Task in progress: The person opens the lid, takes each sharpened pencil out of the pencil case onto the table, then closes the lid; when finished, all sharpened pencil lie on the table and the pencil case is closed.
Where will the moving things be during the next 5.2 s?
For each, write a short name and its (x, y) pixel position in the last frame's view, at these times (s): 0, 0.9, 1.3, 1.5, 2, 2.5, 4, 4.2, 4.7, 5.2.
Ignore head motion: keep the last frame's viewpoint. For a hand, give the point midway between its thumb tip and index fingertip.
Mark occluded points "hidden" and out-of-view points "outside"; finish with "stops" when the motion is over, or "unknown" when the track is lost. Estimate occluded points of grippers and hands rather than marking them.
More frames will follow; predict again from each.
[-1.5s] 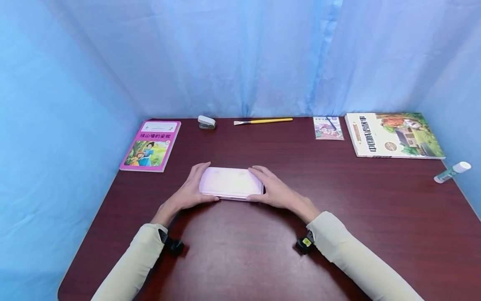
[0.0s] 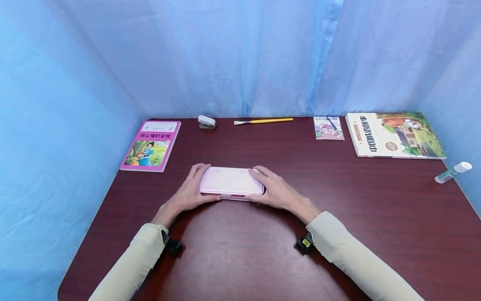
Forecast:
pink pencil case: (232, 183) (230, 174) (232, 171) stops
green pencil: hidden (231, 173) (231, 173) (231, 173) (231, 173) (231, 174) (249, 168) (273, 168) (306, 167) (308, 165)
left hand: (219, 180) (211, 174) stops
right hand: (252, 182) (263, 156) (266, 155) (269, 151) (255, 171) (253, 175) (267, 171) (290, 170) (324, 167) (324, 165)

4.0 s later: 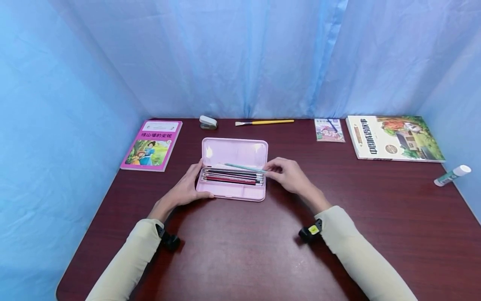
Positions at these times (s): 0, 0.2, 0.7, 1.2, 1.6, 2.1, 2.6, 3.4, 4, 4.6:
green pencil: (250, 168) (275, 169) (307, 168) stops
red striped pencil with black eraser: hidden hidden hidden hidden hidden hidden hidden (236, 175) (298, 171) (310, 176)
right hand: (268, 172) (291, 171) (325, 169) (325, 166) (298, 164) (254, 178) (251, 181) (260, 177) (316, 174) (328, 179)

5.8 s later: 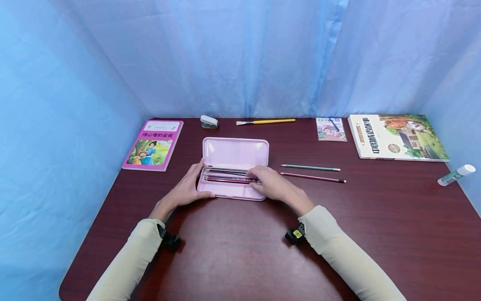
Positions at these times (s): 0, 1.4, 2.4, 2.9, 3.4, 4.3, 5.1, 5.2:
dark blue pencil with white eraser: hidden (240, 175) (312, 188) (316, 193) stops
red pencil with pink eraser: hidden hidden hidden hidden hidden (231, 183) (234, 179) (240, 177)
right hand: (253, 179) (273, 176) (325, 185) (266, 176) (250, 179) (249, 182) (258, 180) (268, 179)

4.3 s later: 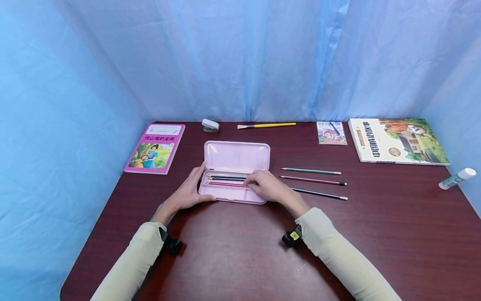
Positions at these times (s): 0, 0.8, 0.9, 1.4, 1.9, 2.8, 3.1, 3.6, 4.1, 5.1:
red pencil with pink eraser: (233, 185) (236, 181) (242, 180) (310, 197) (313, 200) stops
dark red pencil: (234, 184) (234, 184) (234, 184) (234, 184) (234, 184) (234, 184) (234, 184) (234, 184) (240, 178) (314, 207)
right hand: (250, 185) (259, 182) (269, 182) (326, 197) (328, 201) (251, 181) (251, 179) (251, 182) (262, 180) (334, 209)

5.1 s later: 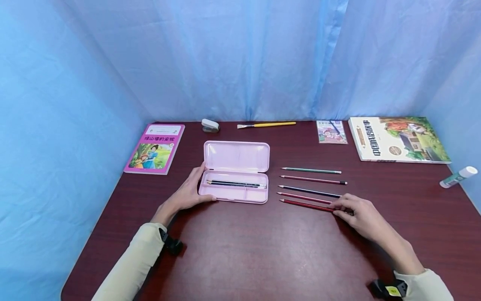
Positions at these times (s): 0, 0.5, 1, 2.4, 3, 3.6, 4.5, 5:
dark red pencil: (314, 207) (300, 209) stops
black pencil: hidden hidden hidden (234, 183) (243, 177) (309, 212) (302, 225) (302, 225)
right hand: (335, 209) (320, 199) (254, 181) (249, 183) (262, 176) (326, 210) (314, 207) (257, 183)

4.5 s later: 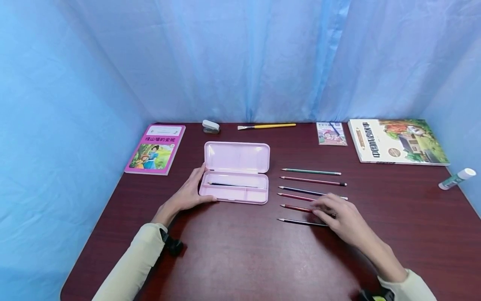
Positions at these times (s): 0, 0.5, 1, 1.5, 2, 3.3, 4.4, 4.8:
dark navy pencil: hidden hidden (235, 185) (241, 181) (301, 204) (280, 231) stops
right hand: (314, 208) (257, 184) (254, 185) (263, 183) (320, 205) (319, 216) (249, 186) (251, 179)

